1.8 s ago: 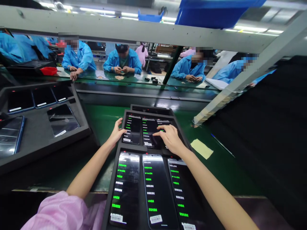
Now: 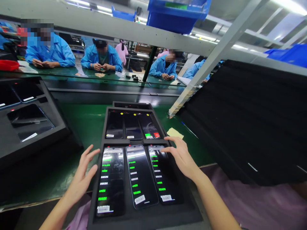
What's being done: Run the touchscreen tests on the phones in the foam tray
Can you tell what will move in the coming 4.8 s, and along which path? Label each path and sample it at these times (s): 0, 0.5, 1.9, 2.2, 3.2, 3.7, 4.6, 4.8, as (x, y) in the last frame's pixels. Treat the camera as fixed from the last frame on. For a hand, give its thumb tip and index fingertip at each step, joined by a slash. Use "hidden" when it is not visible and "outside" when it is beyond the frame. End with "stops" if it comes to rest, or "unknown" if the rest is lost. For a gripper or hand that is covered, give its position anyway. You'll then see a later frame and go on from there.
left hand: (96, 163)/(99, 152) (100, 169)/(107, 169) (99, 181)/(93, 158) (97, 190)/(94, 159) (105, 183)/(116, 180) (106, 141)/(114, 139) (132, 122)/(131, 125) (133, 124)/(132, 127)
right hand: (171, 148)/(160, 152) (176, 166)/(165, 164) (152, 191)/(140, 189) (154, 193)/(141, 188) (149, 182)/(137, 178) (173, 174)/(161, 169) (157, 127)/(149, 129) (152, 126)/(146, 129)

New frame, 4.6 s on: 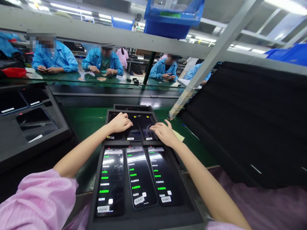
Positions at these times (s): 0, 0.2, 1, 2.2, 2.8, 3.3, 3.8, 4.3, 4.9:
left hand: (131, 124)/(131, 127) (133, 126)/(132, 129) (97, 135)/(106, 135) (75, 192)/(95, 183) (88, 204)/(105, 203) (94, 155)/(103, 149) (112, 122)/(116, 132) (106, 120)/(107, 114) (109, 129)/(105, 122)
right hand: (156, 128)/(148, 131) (151, 128)/(146, 131) (140, 129)/(134, 132) (141, 158)/(132, 157) (148, 191)/(141, 196) (178, 181)/(168, 182) (146, 132)/(139, 137) (155, 122)/(148, 124) (138, 127)/(132, 131)

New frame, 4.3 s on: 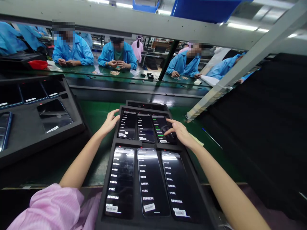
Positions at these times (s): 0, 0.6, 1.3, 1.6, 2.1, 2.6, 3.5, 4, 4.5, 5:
left hand: (118, 116)/(119, 110) (121, 126)/(116, 118) (121, 126)/(114, 119) (119, 132)/(113, 124) (113, 172)/(105, 151) (112, 176)/(104, 155) (110, 197)/(104, 160) (113, 193)/(103, 160) (119, 146)/(121, 138) (122, 133)/(123, 130)
right hand: (173, 123)/(162, 124) (152, 127)/(145, 130) (170, 125)/(160, 131) (172, 128)/(162, 134) (195, 196)/(176, 190) (168, 200)/(151, 191) (164, 215)/(149, 206) (194, 221)/(174, 210) (181, 155)/(168, 152) (152, 136)/(146, 137)

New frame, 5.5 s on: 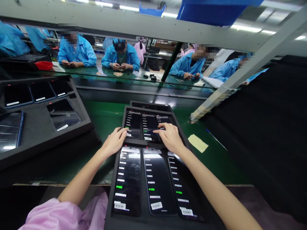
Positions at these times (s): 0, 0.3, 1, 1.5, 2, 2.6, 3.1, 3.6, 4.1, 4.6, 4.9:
left hand: (126, 131)/(128, 130) (126, 131)/(128, 127) (123, 150)/(115, 135) (122, 182)/(112, 158) (120, 186)/(111, 158) (119, 181)/(112, 155) (128, 137)/(127, 132) (121, 152)/(116, 136) (117, 187)/(108, 158) (116, 185)/(110, 158) (121, 165)/(120, 148)
right hand: (161, 130)/(153, 133) (159, 132)/(151, 136) (194, 151)/(180, 151) (205, 213)/(185, 201) (173, 210)/(159, 198) (183, 210)/(166, 195) (173, 181)/(158, 178) (161, 136)/(154, 137) (192, 155)/(178, 152) (193, 218)/(175, 207) (170, 200)/(156, 197)

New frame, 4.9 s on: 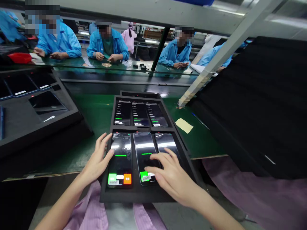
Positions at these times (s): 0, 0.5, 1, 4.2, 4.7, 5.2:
black foam tray with five phones: (29, 107) (29, 107) (29, 107) outside (126, 88) (146, 114)
left hand: (112, 148)/(111, 134) (116, 121)/(113, 111) (110, 131)/(107, 125) outside (95, 106)/(102, 110) (115, 119)/(114, 119)
right hand: (155, 170)/(145, 171) (152, 122)/(143, 126) (183, 130)/(174, 130) (83, 94)/(86, 99) unknown

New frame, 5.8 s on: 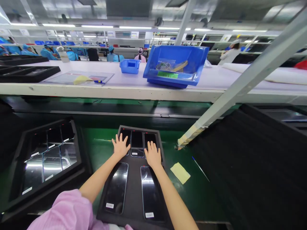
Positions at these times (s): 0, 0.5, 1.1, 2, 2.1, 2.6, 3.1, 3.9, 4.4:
left hand: (129, 145)/(127, 137) (132, 142)/(130, 135) (133, 143)/(128, 134) (131, 143)/(127, 132) (131, 144)/(127, 134) (127, 152)/(125, 143) (126, 178)/(127, 164) (123, 183)/(128, 168) (123, 177)/(129, 162)
right hand: (146, 150)/(147, 143) (135, 144)/(142, 140) (131, 142)/(142, 137) (145, 143)/(153, 138) (147, 143)/(155, 139) (147, 147)/(154, 142) (146, 145)/(153, 141) (145, 144)/(154, 137) (149, 186)/(161, 176)

